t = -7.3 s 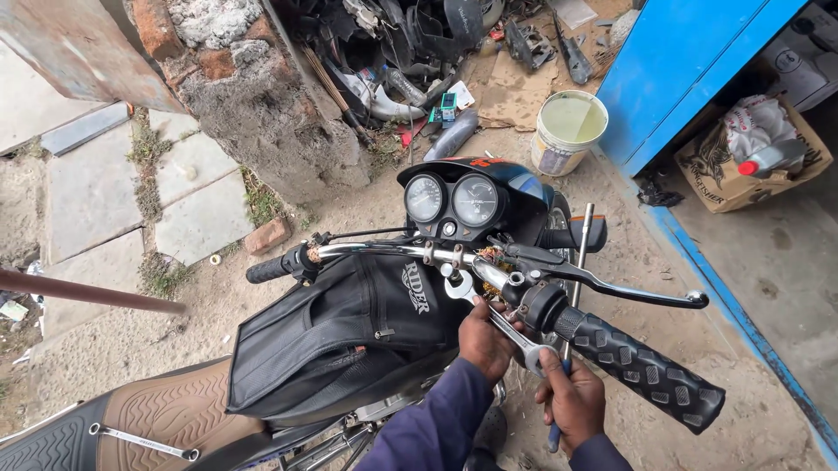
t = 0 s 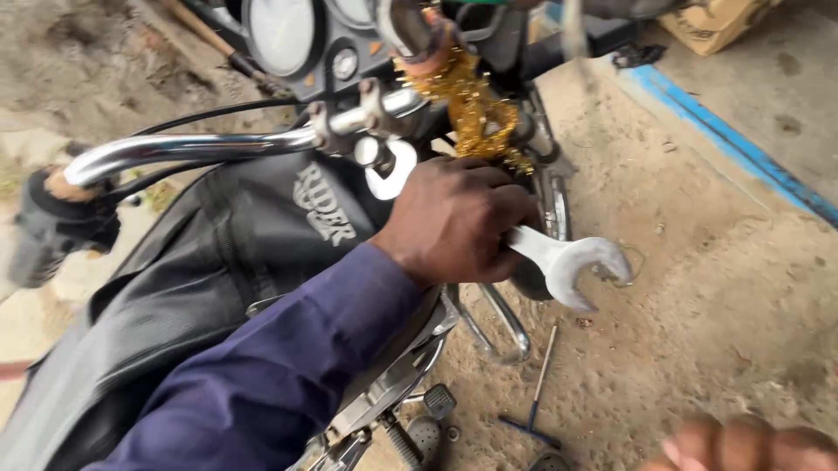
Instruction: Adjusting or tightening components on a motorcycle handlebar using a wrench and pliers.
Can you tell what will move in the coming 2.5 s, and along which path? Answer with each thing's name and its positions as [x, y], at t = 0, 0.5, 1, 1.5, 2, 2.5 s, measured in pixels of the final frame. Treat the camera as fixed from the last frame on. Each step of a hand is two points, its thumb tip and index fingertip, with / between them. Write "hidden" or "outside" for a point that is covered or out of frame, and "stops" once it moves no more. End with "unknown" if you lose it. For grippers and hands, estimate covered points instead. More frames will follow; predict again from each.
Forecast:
large silver open-end wrench: [498, 225] [494, 232] [452, 225] [478, 233] [450, 223] [450, 247]
red-handled pliers: hidden [570, 360] [407, 356] outside [33, 231] [40, 246]
left hand: [506, 241]/[514, 222] [508, 255]/[511, 228] [431, 402]/[459, 334] outside/[16, 212] [51, 196]/[72, 227] [51, 205]/[77, 232]

